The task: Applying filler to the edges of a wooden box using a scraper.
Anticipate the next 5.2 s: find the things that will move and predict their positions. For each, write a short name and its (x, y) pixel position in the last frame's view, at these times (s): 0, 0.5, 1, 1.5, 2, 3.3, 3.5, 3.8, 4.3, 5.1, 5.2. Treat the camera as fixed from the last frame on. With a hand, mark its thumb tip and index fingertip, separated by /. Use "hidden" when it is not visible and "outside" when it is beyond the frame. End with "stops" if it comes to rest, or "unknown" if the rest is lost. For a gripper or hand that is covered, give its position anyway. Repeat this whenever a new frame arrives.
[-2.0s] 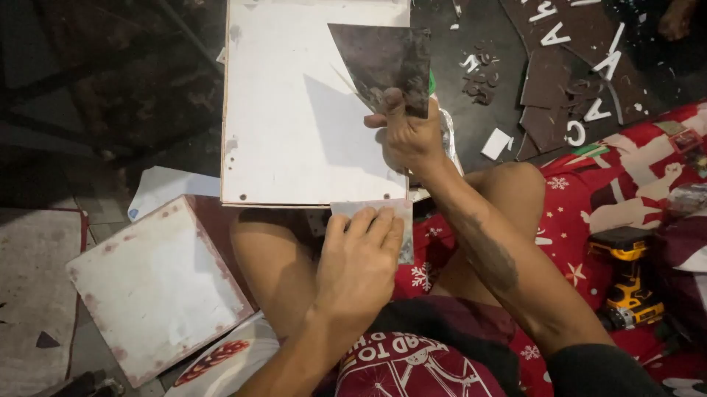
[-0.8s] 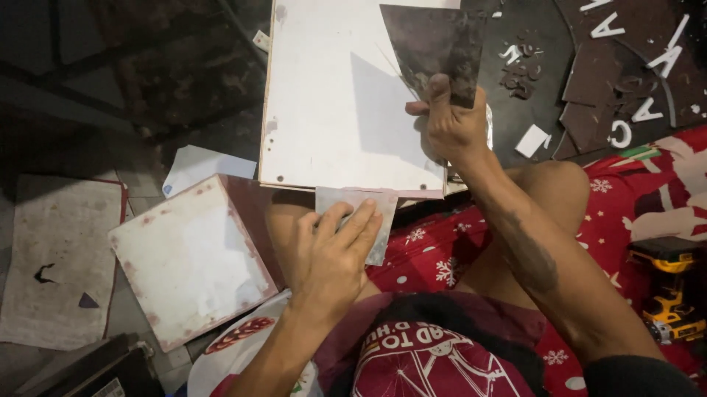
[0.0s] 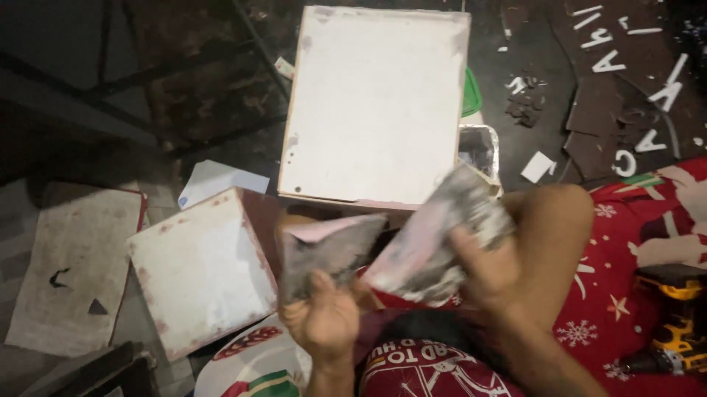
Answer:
small gray scraper: (326, 251) (360, 283) (359, 290) (321, 240) (322, 229) (285, 220) (275, 238) (270, 261) (343, 274) (309, 298) (268, 301)
large filler-stained metal scraper: (444, 240) (448, 247) (433, 261) (452, 109) (404, 85) (401, 88) (401, 85) (425, 95) (420, 245) (438, 267) (405, 315)
left hand: (318, 279)/(285, 240) (365, 295)/(373, 267) (343, 302)/(337, 265) (326, 282)/(343, 231) (334, 261)/(346, 219) (302, 243)/(310, 209) (283, 268)/(296, 227) (269, 283)/(242, 251) (351, 296)/(348, 270) (281, 298)/(293, 281) (235, 295)/(251, 288)
right hand: (459, 237)/(458, 213) (460, 243)/(459, 247) (434, 278)/(427, 286) (482, 99)/(465, 104) (420, 65)/(414, 103) (415, 67)/(413, 106) (414, 64)/(411, 106) (454, 80)/(439, 102) (429, 232)/(425, 251) (446, 246)/(439, 241) (403, 293)/(393, 279)

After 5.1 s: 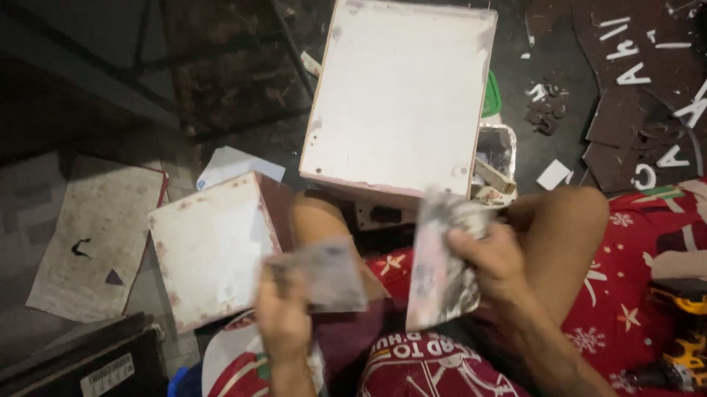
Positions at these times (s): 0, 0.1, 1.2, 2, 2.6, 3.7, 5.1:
small gray scraper: (318, 277) (280, 275) (381, 288) (350, 219) (339, 217) hidden (420, 271)
large filler-stained metal scraper: (446, 260) (410, 305) (458, 239) (515, 210) (497, 233) (449, 256) (462, 266)
left hand: (292, 273)/(304, 260) (250, 266)/(265, 260) (365, 291)/(358, 261) (363, 252)/(371, 207) (339, 252)/(339, 220) (430, 238)/(422, 202) (418, 304)/(436, 284)
right hand: (455, 239)/(449, 235) (410, 282)/(400, 270) (471, 244)/(464, 223) (566, 195)/(538, 219) (535, 218)/(524, 196) (434, 255)/(435, 256) (478, 252)/(460, 252)

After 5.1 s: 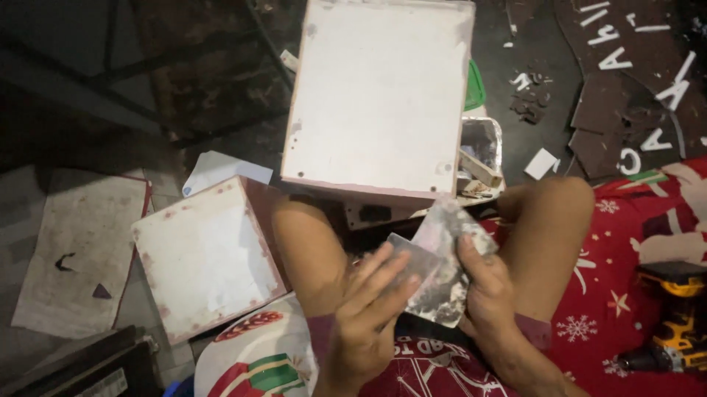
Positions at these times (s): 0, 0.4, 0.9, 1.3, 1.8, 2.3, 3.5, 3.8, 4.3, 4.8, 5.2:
small gray scraper: (407, 269) (365, 267) (358, 283) (276, 191) (273, 211) hidden (391, 270) (369, 268) (369, 285) (304, 199) hidden
large filler-stained metal scraper: (451, 259) (496, 231) (425, 255) (430, 261) (431, 258) (423, 260) (433, 263) (462, 244) (426, 245) (401, 239) (401, 233)
left hand: (405, 303)/(422, 281) (355, 291)/(354, 262) (336, 290)/(343, 266) (281, 230)/(287, 189) (275, 245)/(284, 208) (300, 203)/(296, 194) (374, 307)/(395, 291) (353, 297)/(376, 268) (354, 293)/(354, 260) (329, 229)/(337, 187) (297, 219)/(313, 178)
right hand: (466, 244)/(448, 245) (538, 227)/(538, 206) (433, 270)/(427, 289) (442, 254)/(445, 282) (442, 253)/(445, 276) (429, 259)/(433, 276) (455, 242)/(432, 244) (500, 230)/(479, 215) (436, 258)/(427, 257) (403, 233)/(402, 240) (404, 229)/(405, 235)

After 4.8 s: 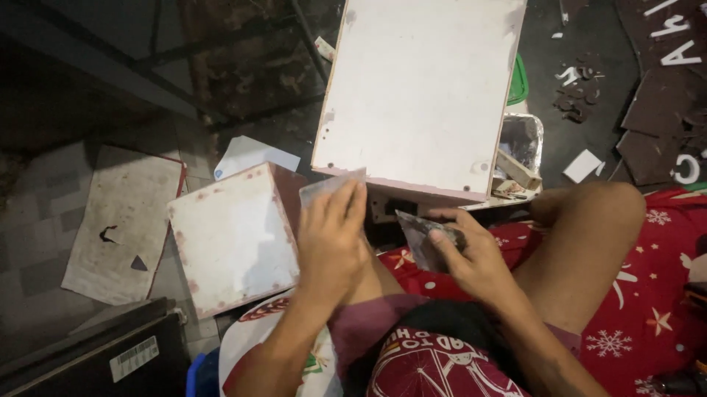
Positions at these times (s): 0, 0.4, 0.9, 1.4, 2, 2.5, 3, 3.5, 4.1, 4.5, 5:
small gray scraper: (333, 193) hidden hidden hidden (392, 262) (373, 304) (312, 235) (302, 175) hidden hidden hidden
large filler-stained metal scraper: (428, 240) (427, 234) (419, 234) (447, 227) (445, 253) (459, 239) (438, 261) (447, 263) (445, 259) (440, 257) (449, 261)
left hand: (355, 225)/(367, 183) (325, 213)/(343, 173) (373, 224)/(376, 195) (430, 233)/(422, 200) (388, 301)/(398, 273) (355, 313)/(356, 273) (309, 254)/(302, 215) (312, 201)/(329, 170) (311, 197)/(312, 191) (346, 200)/(344, 190) (334, 237)/(351, 212)
right hand: (431, 235)/(428, 241) (431, 230)/(430, 236) (424, 236)/(425, 236) (431, 235)/(425, 232) (477, 237)/(455, 232) (508, 238)/(475, 226) (461, 250)/(451, 263) (464, 250)/(458, 269) (460, 248)/(455, 269) (453, 247)/(448, 264) (482, 238)/(461, 247)

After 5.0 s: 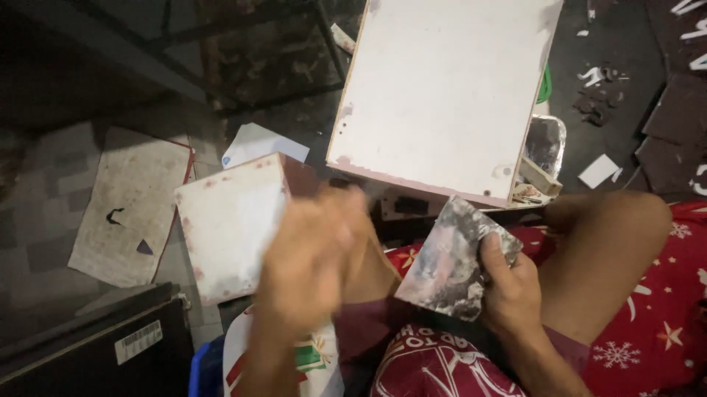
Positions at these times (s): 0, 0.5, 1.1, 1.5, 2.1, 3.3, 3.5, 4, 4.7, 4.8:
small gray scraper: hidden (400, 257) (428, 282) (446, 185) (444, 165) (458, 178) (447, 175) (454, 207) (467, 263) (463, 264)
large filler-stained metal scraper: (458, 261) (507, 253) (483, 284) (475, 266) (460, 247) (474, 248) (472, 244) (473, 246) (506, 271) (519, 267)
left hand: (345, 235)/(363, 211) (381, 288)/(414, 263) (415, 288)/(420, 258) (454, 234)/(483, 193) (444, 201)/(473, 187) (484, 210)/(486, 203) (466, 216)/(472, 209) (481, 193)/(482, 191) (451, 296)/(477, 281) (455, 303)/(477, 275)
right hand: (495, 241)/(472, 248) (556, 242)/(529, 223) (491, 291)/(474, 298) (476, 271)/(472, 267) (465, 253)/(460, 246) (462, 250)/(461, 244) (467, 248)/(463, 244) (464, 249)/(464, 247) (543, 259)/(511, 260) (555, 258)/(526, 251)

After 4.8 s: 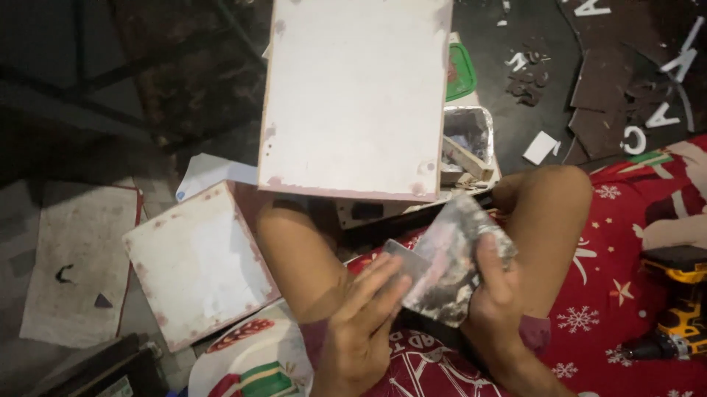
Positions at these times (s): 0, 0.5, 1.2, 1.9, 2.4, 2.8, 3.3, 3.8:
small gray scraper: (400, 270) (369, 322) (248, 208) (232, 178) (230, 168) (228, 171) (191, 200) (378, 280)
large filler-stained metal scraper: (458, 260) (471, 248) (429, 257) (407, 251) (407, 247) (406, 234) (404, 263) (495, 259)
left hand: (399, 309)/(412, 280) (351, 327)/(346, 293) (273, 236)/(269, 202) (235, 213)/(265, 188) (222, 204)/(253, 194) (220, 189)/(248, 199) (177, 230)/(178, 199) (363, 304)/(380, 283)
right hand: (488, 245)/(463, 243) (520, 256)/(473, 266) (437, 254)/(430, 264) (415, 252)/(406, 247) (414, 250)/(407, 245) (412, 235)/(410, 241) (416, 261)/(410, 269) (536, 238)/(509, 200)

